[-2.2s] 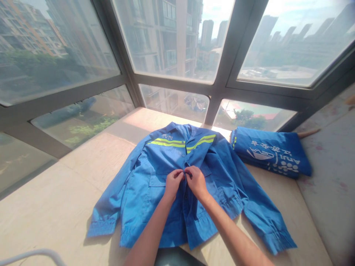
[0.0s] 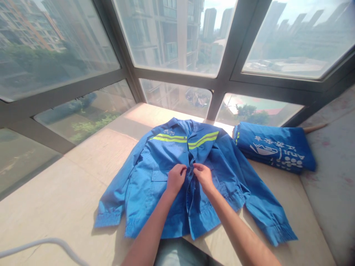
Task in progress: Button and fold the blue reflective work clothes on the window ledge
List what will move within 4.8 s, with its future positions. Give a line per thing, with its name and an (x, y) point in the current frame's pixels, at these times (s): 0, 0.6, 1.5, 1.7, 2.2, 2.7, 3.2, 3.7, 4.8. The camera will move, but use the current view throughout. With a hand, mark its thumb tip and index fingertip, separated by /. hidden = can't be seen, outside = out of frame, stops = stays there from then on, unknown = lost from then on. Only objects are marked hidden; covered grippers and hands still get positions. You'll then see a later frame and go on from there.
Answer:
right hand: (194, 170)/(191, 165) (193, 169)/(189, 165) (190, 170)/(186, 169) (190, 170)/(188, 169) (190, 170)/(188, 171) (189, 170)/(189, 173) (188, 171)/(186, 172) (188, 169)/(186, 171) (189, 158)/(190, 156)

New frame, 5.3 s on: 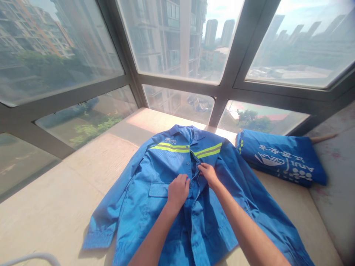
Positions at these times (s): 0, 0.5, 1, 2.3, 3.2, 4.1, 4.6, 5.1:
left hand: (189, 180)/(189, 180) (186, 166)/(189, 166) (186, 168)/(187, 168) (185, 167)/(189, 166) (186, 164)/(185, 166) (184, 169)/(186, 166) (184, 161)/(187, 161) (186, 152)/(187, 151)
right hand: (199, 165)/(198, 169) (200, 164)/(199, 164) (195, 169)/(194, 168) (190, 168)/(187, 164) (191, 168)/(186, 165) (190, 165)/(189, 168) (190, 157)/(188, 157) (193, 153)/(193, 154)

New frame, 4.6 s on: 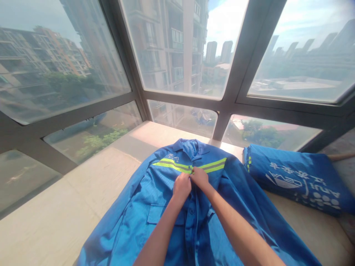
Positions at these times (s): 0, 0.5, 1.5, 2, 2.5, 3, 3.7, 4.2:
left hand: (188, 179)/(191, 179) (191, 169)/(192, 167) (190, 167)/(191, 167) (189, 169)/(190, 168) (190, 170)/(191, 169) (189, 170)/(192, 169) (189, 169)/(190, 169) (189, 169)/(189, 168)
right hand: (194, 174)/(193, 174) (198, 170)/(198, 171) (198, 169)/(196, 169) (198, 169)/(196, 168) (195, 169)/(193, 166) stops

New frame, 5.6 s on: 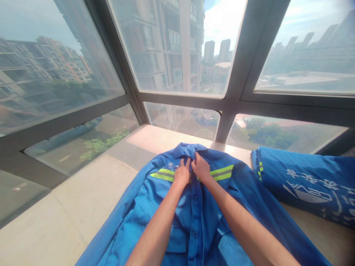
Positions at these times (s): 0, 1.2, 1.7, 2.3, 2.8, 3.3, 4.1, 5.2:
blue work jacket with yellow reflective stripes: (195, 228) (192, 261) (186, 246) (187, 251) (192, 260) outside outside (200, 257)
left hand: (187, 170)/(189, 160) outside/(87, 262) unknown
right hand: (193, 161)/(194, 154) outside outside outside outside outside unknown

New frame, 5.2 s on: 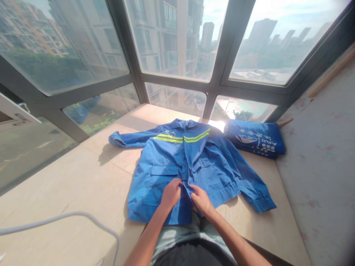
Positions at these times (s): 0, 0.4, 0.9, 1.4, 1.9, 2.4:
blue work jacket with yellow reflective stripes: (185, 167) (186, 168) (185, 164) (183, 159) (181, 163) (180, 162)
left hand: (178, 186)/(184, 183) (187, 153)/(185, 150) unknown
right hand: (192, 195)/(187, 186) (192, 195)/(188, 188) (193, 197)/(187, 184) (185, 195)/(183, 184) (183, 211)/(180, 197) (236, 194)/(231, 181)

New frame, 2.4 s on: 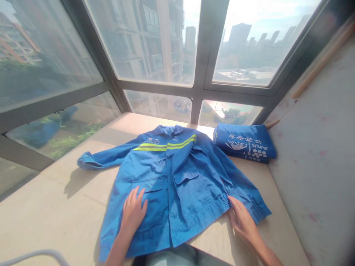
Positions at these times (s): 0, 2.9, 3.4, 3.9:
blue work jacket with yellow reflective stripes: (168, 181) (152, 122) (165, 170) (166, 176)
right hand: (233, 213)/(227, 197) (242, 98)/(234, 94) (230, 196)/(221, 186) (229, 191)/(226, 183)

